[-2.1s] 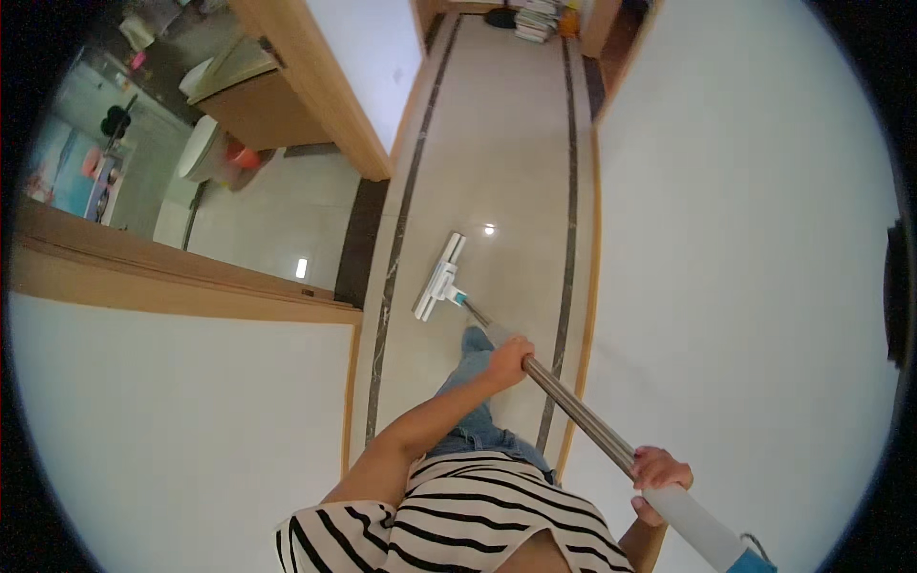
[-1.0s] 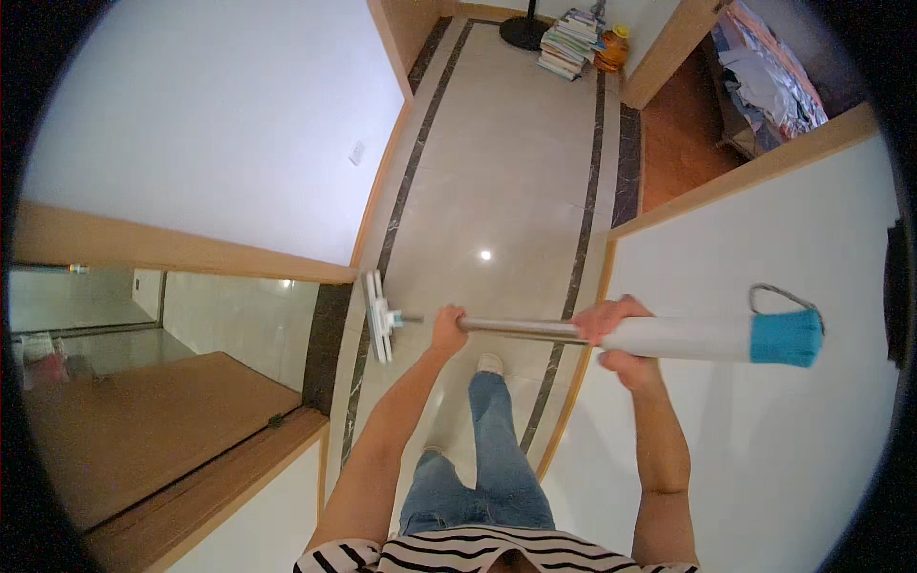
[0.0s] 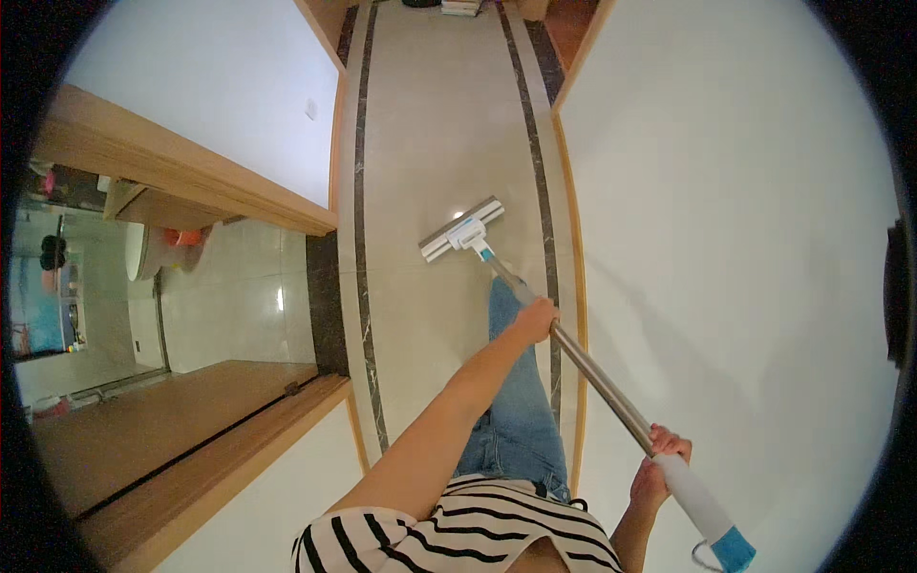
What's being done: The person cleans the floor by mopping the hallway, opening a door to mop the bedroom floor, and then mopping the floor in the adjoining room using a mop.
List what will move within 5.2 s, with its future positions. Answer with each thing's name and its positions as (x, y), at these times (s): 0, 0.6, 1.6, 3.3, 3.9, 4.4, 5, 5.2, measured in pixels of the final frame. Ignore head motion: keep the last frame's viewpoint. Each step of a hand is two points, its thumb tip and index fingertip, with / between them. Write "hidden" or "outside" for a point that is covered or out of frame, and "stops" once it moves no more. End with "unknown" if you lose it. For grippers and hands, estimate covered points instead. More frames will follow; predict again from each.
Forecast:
sponge mop with steel pole and white-blue handle: (573, 351) (565, 496) outside outside outside hidden outside outside
left hand: (546, 326)/(551, 322) (540, 447)/(547, 444) (557, 554)/(562, 547) outside outside outside outside outside
right hand: (651, 453)/(670, 450) outside outside outside unknown

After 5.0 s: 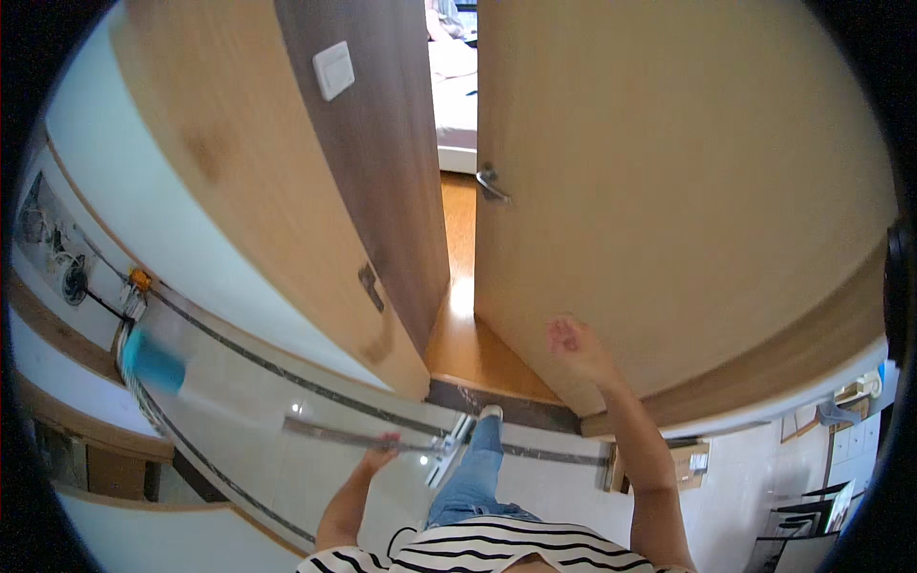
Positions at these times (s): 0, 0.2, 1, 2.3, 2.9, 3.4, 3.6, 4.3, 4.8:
sponge mop with steel pole and white-blue handle: (337, 435) (351, 453) (382, 428) (474, 164) (427, 137) (378, 133) (370, 131) (416, 150) (480, 152)
light wooden door with silver lever handle: (659, 193) (646, 173) (655, 198) hidden hidden hidden hidden hidden hidden
left hand: (398, 452)/(398, 439) (406, 462)/(405, 449) (423, 426)/(419, 416) (472, 197)/(473, 196) (426, 164)/(424, 161) (376, 156)/(376, 153) (367, 152)/(367, 151) (411, 173)/(412, 170) (488, 184)/(490, 179)
right hand: (555, 345)/(553, 332) (514, 236)/(519, 225) (528, 208)/(543, 206) (472, 124)/(478, 118) (443, 102)/(445, 97) (391, 110)/(390, 105) (379, 109)/(377, 104) (431, 126)/(432, 121) (484, 107)/(490, 105)

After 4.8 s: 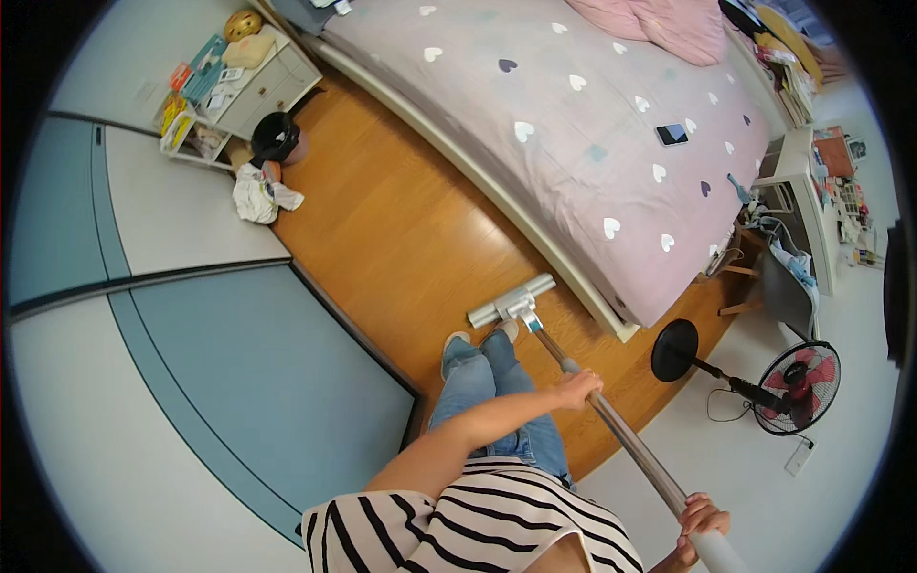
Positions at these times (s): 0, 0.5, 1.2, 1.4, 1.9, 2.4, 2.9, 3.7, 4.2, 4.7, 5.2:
sponge mop with steel pole and white-blue handle: (613, 420) (405, 314) (592, 526) (606, 539) (557, 437) (577, 480) (582, 534) (529, 538) (522, 513) outside (428, 562)
left hand: (584, 399)/(595, 395) (376, 276)/(382, 272) (567, 491)/(574, 487) (584, 509)/(590, 506) (513, 374)/(520, 368) (545, 425)/(547, 424) (579, 493)/(579, 495) (532, 497)/(534, 499) (532, 466)/(535, 466) (399, 559)/(400, 559) (430, 529)/(434, 529)
right hand: (683, 546)/(707, 525) (457, 399)/(461, 390) outside outside (594, 519)/(600, 512) (604, 551)/(609, 545) outside outside (494, 567)/(502, 570) outside outside

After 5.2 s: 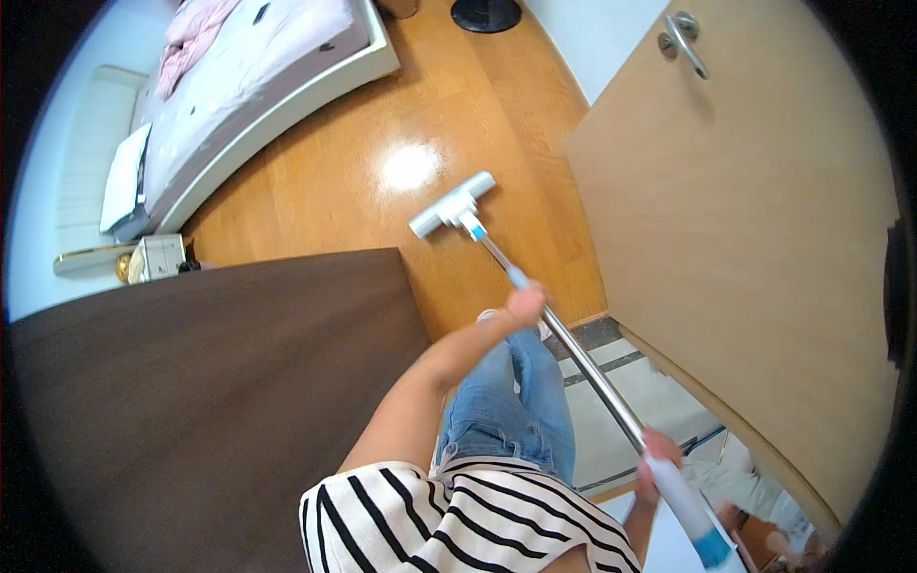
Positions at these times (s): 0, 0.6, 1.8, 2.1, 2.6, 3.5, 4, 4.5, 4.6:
sponge mop with steel pole and white-blue handle: (573, 348) (569, 388) (617, 443) (614, 532) (604, 505) (684, 506) (686, 529) (608, 511) (629, 508)
left hand: (536, 313)/(543, 310) (537, 334)/(539, 330) (597, 385)/(597, 377) (598, 488)/(601, 486) (577, 463)/(582, 459) (656, 468)/(658, 467) (656, 500)/(658, 499) (564, 477)/(566, 475) (583, 475)/(586, 473)
right hand: (644, 452)/(650, 446) (618, 475)/(627, 469) (628, 520)/(640, 516) outside outside (708, 565)/(717, 562) outside/(726, 570) (660, 550)/(659, 549) (677, 547)/(677, 546)

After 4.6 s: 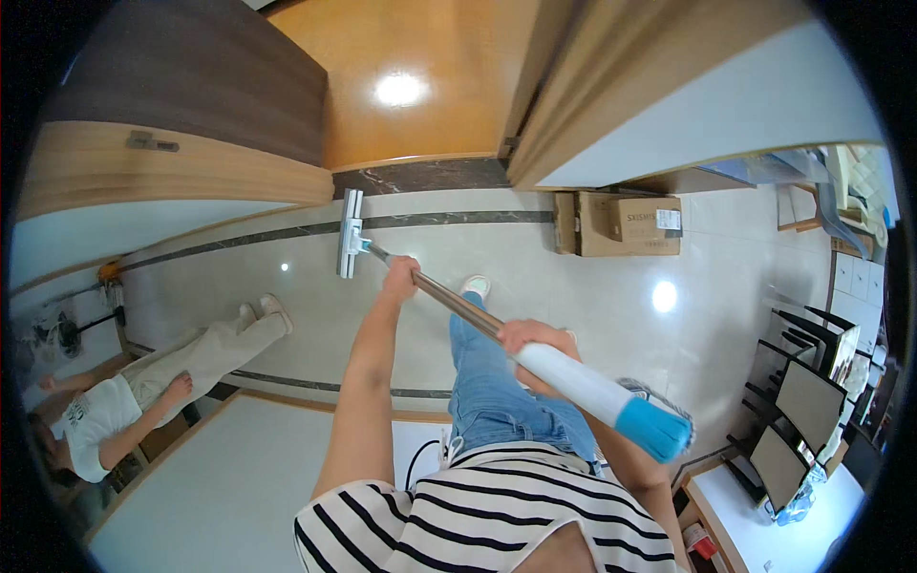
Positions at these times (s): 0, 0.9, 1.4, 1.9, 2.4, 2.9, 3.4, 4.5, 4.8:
sponge mop with steel pole and white-blue handle: (453, 301) (625, 471) (520, 409) (618, 458) (609, 439) (445, 432) (463, 377) (590, 477) (468, 439)
left hand: (416, 278)/(418, 274) (591, 435)/(596, 434) (469, 367)/(473, 363) (584, 422)/(587, 417) (574, 422)/(578, 418) (415, 405)/(414, 401) (416, 338)/(418, 336) (552, 440)/(555, 438) (428, 405)/(427, 399)
right hand: (523, 369)/(520, 353) (666, 554)/(675, 550) (587, 486)/(593, 478) (667, 538)/(680, 530) (702, 488)/(709, 476) (494, 490)/(479, 488) (530, 448)/(523, 443) (652, 553)/(664, 546) (529, 500)/(521, 493)

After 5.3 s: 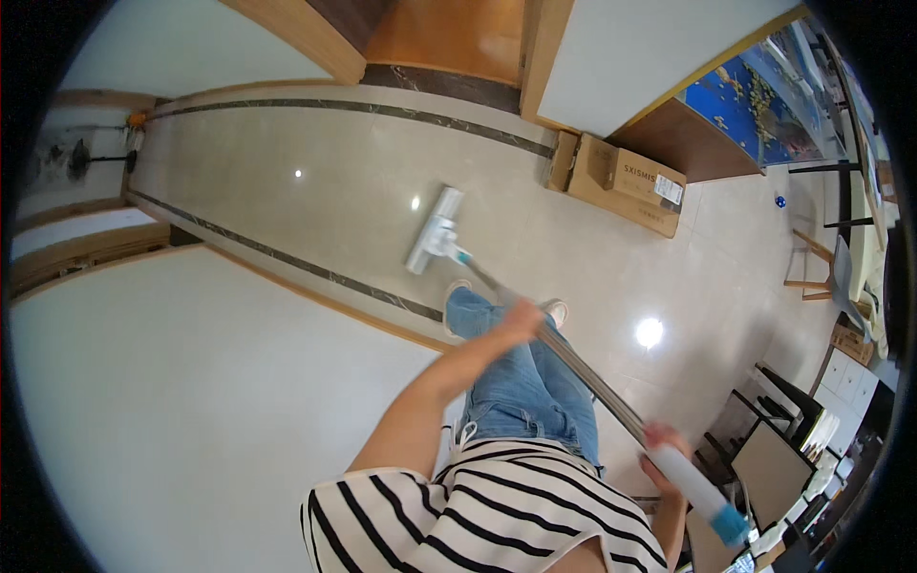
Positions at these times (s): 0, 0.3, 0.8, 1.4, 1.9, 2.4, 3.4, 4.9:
sponge mop with steel pole and white-blue handle: (576, 362) (675, 411) (497, 281) (655, 381) (627, 356) (402, 315) (747, 350) (779, 402)
left hand: (531, 330)/(532, 325) (652, 386)/(655, 386) (456, 253)/(457, 248) (619, 356)/(622, 353) (578, 334)/(582, 329) (382, 294)/(383, 287) (708, 334)/(709, 333) (753, 385)/(755, 381)
right hand: (643, 458)/(651, 443) (728, 512)/(737, 511) (577, 362)/(573, 345) (730, 479)/(741, 468) (726, 424)/(737, 423) (443, 368)/(432, 361) (822, 407)/(829, 399) (817, 440)/(820, 439)

